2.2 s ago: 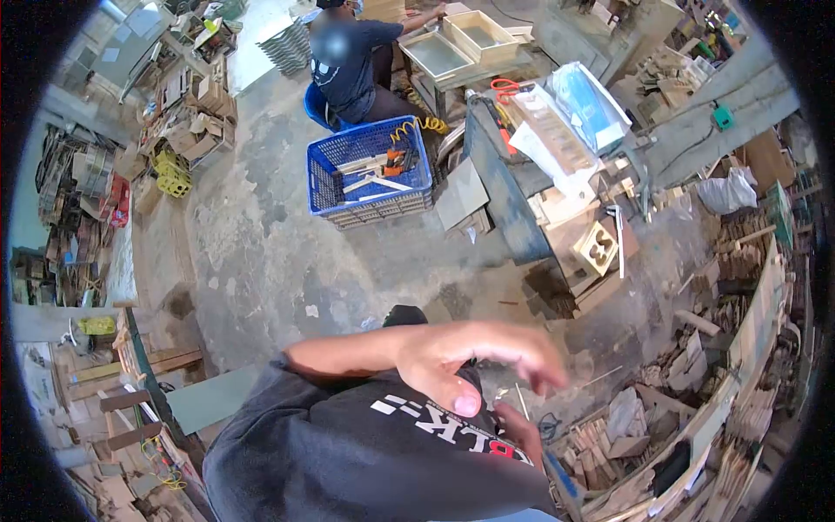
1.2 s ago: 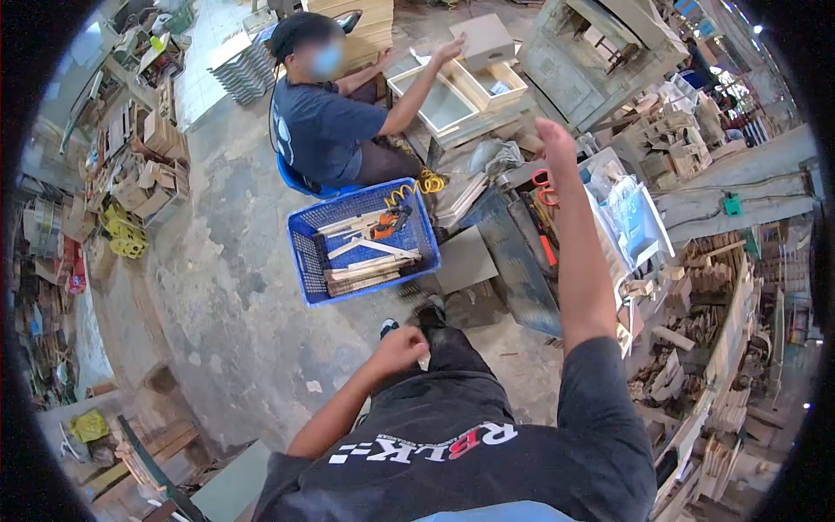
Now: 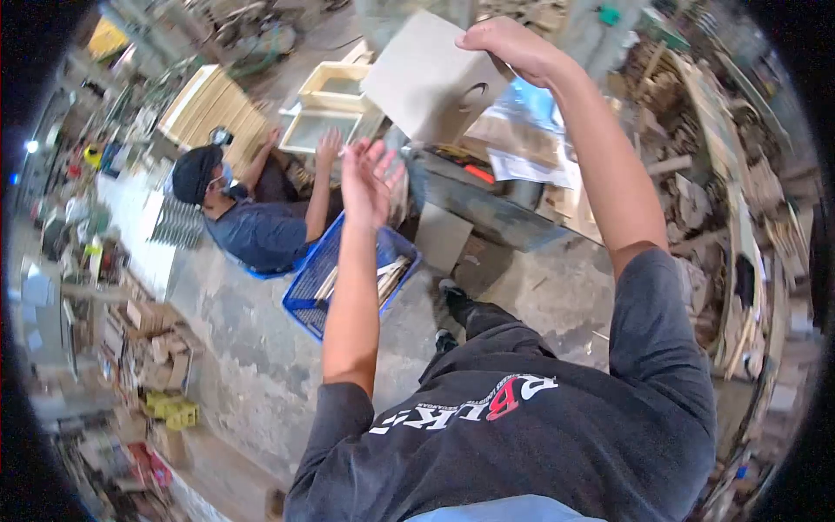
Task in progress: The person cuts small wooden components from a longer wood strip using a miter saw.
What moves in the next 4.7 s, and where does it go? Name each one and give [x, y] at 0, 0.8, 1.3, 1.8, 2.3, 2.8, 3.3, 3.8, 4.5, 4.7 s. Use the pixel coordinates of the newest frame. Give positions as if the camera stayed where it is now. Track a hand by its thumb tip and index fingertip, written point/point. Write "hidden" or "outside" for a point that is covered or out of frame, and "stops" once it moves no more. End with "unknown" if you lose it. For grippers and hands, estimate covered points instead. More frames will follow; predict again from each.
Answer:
open wooden box with cutouts: [434, 81] [777, 278] [777, 357] [761, 260] [747, 217] [760, 207] [764, 231] [760, 240] stops
left hand: [346, 147]/[369, 140] [722, 218]/[737, 222] [760, 339]/[760, 307] [747, 249]/[748, 244] [737, 194]/[741, 211] [756, 195]/[754, 206] [732, 192]/[730, 193] [664, 156]/[660, 153] [694, 175]/[688, 172] [686, 177]/[681, 174]
right hand: [461, 41]/[463, 53] [777, 307]/[773, 269] [759, 380]/[771, 354] [733, 286]/[765, 282] [743, 236]/[753, 232] [765, 214]/[761, 226] [764, 243]/[768, 249] [761, 250]/[760, 256] unknown

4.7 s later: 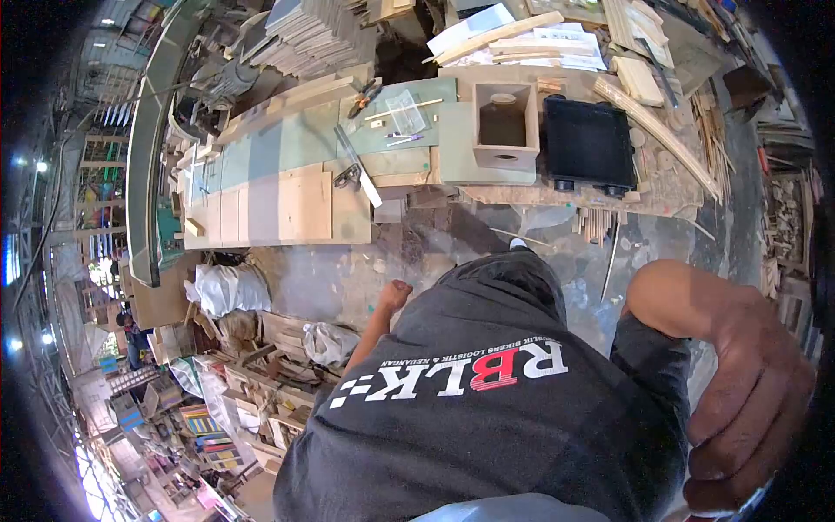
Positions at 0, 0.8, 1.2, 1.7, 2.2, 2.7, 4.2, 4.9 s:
wrapped bundle of long wooden dowels: [663, 133] [663, 133] [663, 133] [663, 133] [660, 136] [611, 71] [159, 307] [187, 232]
left hand: [410, 289]/[406, 289] [404, 313]/[405, 314] [345, 368]/[345, 363] [349, 294]/[349, 300] [408, 301]/[403, 307] [439, 272]/[437, 277] [145, 326]/[146, 313] [174, 248]/[177, 241]
right hand: [732, 488]/[718, 499] [319, 206]/[325, 216] [456, 275]/[461, 271] [582, 269]/[581, 265] [653, 133]/[658, 121] [631, 103]/[646, 85] [179, 307]/[168, 292] [193, 237]/[185, 228]

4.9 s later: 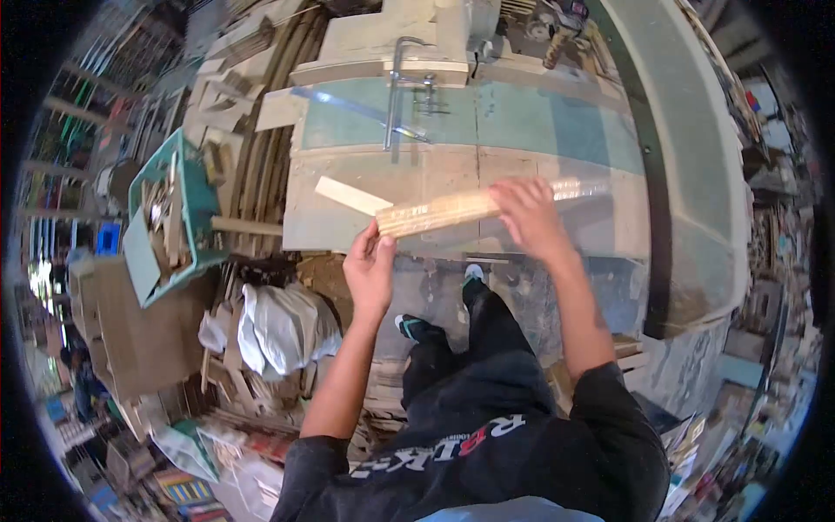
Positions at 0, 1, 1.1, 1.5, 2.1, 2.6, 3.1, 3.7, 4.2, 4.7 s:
wrapped bundle of long wooden dowels: [489, 204] [546, 91] [546, 86] [545, 90] [577, 93] [529, 85] [525, 87] hidden hidden [530, 87]
gray sliding saw head with handle: [485, 23] [485, 23] [485, 23] [485, 23] [541, 21] [493, 38] [509, 34] [508, 41] [503, 37] [486, 39]
left hand: [387, 237]/[377, 219] [484, 98]/[477, 89] [509, 91]/[502, 75] [572, 36]/[577, 7] [565, 50]/[551, 34] [575, 55]/[563, 47] [581, 85]/[569, 76] [586, 116]/[577, 110] [587, 113]/[577, 102] [548, 84]/[540, 74]
right hand: [507, 219]/[493, 192] [532, 98]/[540, 82] [533, 98]/[542, 82] [532, 99]/[542, 85] [530, 98]/[545, 85] [530, 96]/[544, 82] [529, 93]/[537, 78] [530, 99]/[536, 87] [534, 99]/[539, 88] [533, 96]/[539, 78]

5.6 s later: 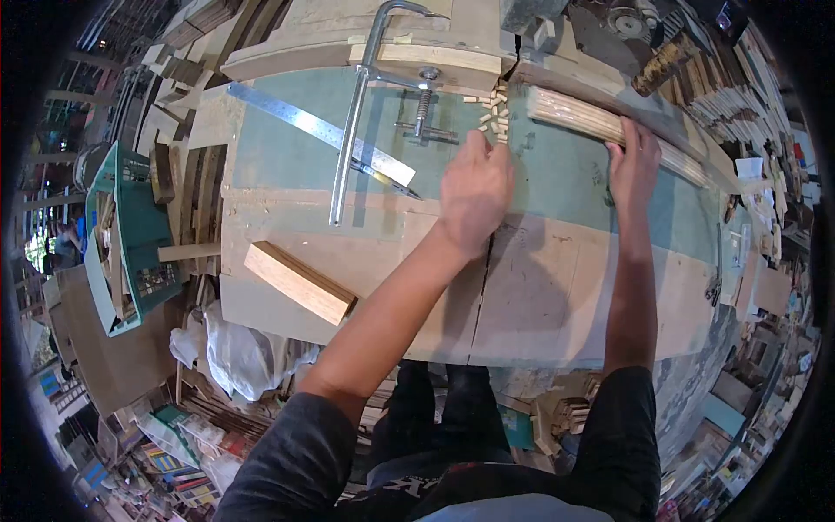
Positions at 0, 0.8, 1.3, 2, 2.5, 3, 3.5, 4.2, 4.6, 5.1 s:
wrapped bundle of long wooden dowels: [613, 128] [636, 139] [602, 118] [597, 114] [594, 112] [596, 121] [594, 116] [590, 110] [609, 118] [610, 119]
gray sliding saw head with handle: [538, 16] [538, 16] [538, 16] [540, 2] [548, 15] [569, 25] [584, 54] [554, 13] [546, 18] [546, 18]
bunch of small loose wooden pegs: [494, 112] [471, 108] [467, 125] [470, 171] stops
left hand: [509, 173]/[496, 157] [531, 143]/[512, 119] [508, 182]/[499, 163] [694, 81]/[664, 43] [683, 105]/[667, 78] [681, 170]/[676, 156] [681, 246]/[676, 222] [675, 130]/[667, 113] [536, 149]/[518, 112] [555, 213]/[554, 188]
right hand: [611, 143]/[624, 118] [627, 150]/[642, 128] [584, 126]/[596, 100] [585, 127]/[613, 102] [580, 120]/[603, 99] [583, 123]/[605, 107] [589, 135]/[604, 123] [586, 122]/[606, 102] [591, 129]/[612, 104] [594, 131]/[616, 108]

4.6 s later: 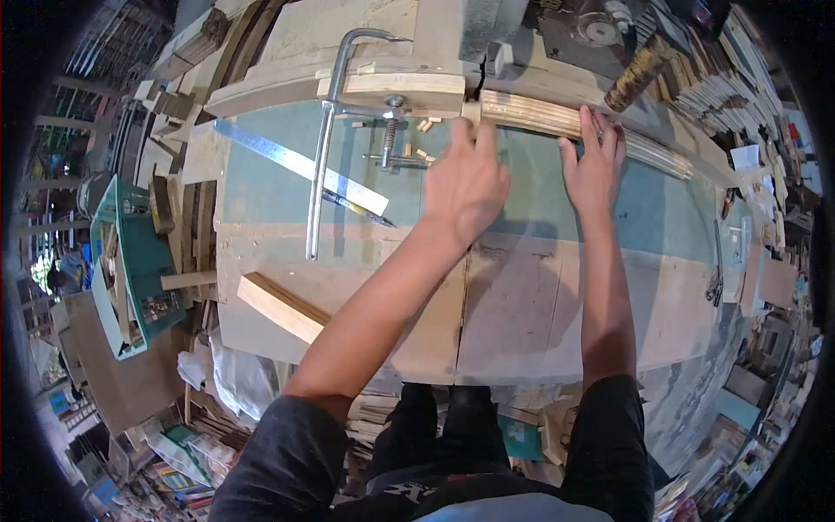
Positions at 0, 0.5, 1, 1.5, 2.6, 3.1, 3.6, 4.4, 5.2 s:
wrapped bundle of long wooden dowels: [584, 125] [585, 126] [551, 118] [564, 122] hidden [551, 119] [585, 127] [566, 121] [567, 128]
gray sliding saw head with handle: [502, 26] [502, 26] [502, 26] [508, 42] [535, 59] [502, 33] [502, 33] [498, 24] [517, 38]
short wrapped slice of dowels: [471, 115] hidden hidden hidden [518, 237] stops
short wrapped slice of dowels: hidden hidden hidden hidden [473, 109] [473, 109] [466, 123] hidden [491, 205]
left hand: [504, 168]/[484, 131] [527, 232]/[525, 206] [644, 121]/[605, 58] [652, 132]/[629, 105] [647, 226]/[642, 213] [607, 160]/[584, 130] [479, 164]/[473, 143] [659, 88]/[624, 49] [658, 196]/[638, 161]
right hand: [567, 138]/[586, 110] [571, 140]/[591, 113] [559, 152]/[571, 126] [553, 134]/[572, 105] [563, 144]/[575, 117] [560, 137]/[571, 108] [575, 142]/[591, 112] [564, 139]/[576, 114] [558, 136]/[573, 111]

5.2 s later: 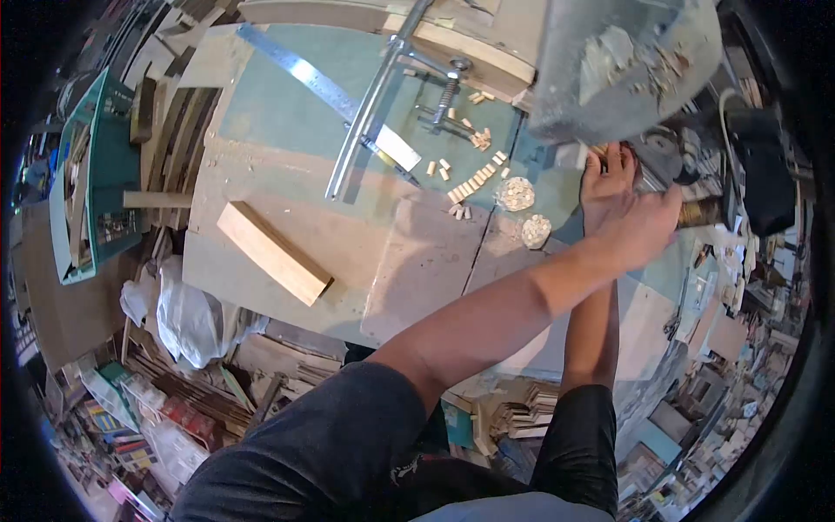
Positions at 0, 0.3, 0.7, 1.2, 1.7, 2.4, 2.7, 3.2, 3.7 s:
wrapped bundle of long wooden dowels: [603, 149] [599, 145] [595, 140] [589, 133] [612, 150] [613, 152] [595, 136] [597, 138] [597, 142]
gray sliding saw head with handle: [624, 68] [623, 80] [623, 69] [606, 62] [606, 62] [606, 62] [606, 62] [590, 53] [622, 67]
short wrapped slice of dowels: [515, 194] [515, 194] [515, 194] [515, 194] [515, 194] [554, 235] stops
short wrapped slice of dowels: hidden hidden [525, 98] [525, 98] [521, 110] [530, 203] [531, 244] stops
left hand: [671, 235]/[664, 202] [654, 270]/[653, 250] [654, 261]/[654, 244] [650, 188]/[635, 154] [532, 145]/[529, 121] [569, 232]/[568, 209] [654, 191]/[655, 171] [695, 157]/[679, 129] [680, 218]/[672, 190]

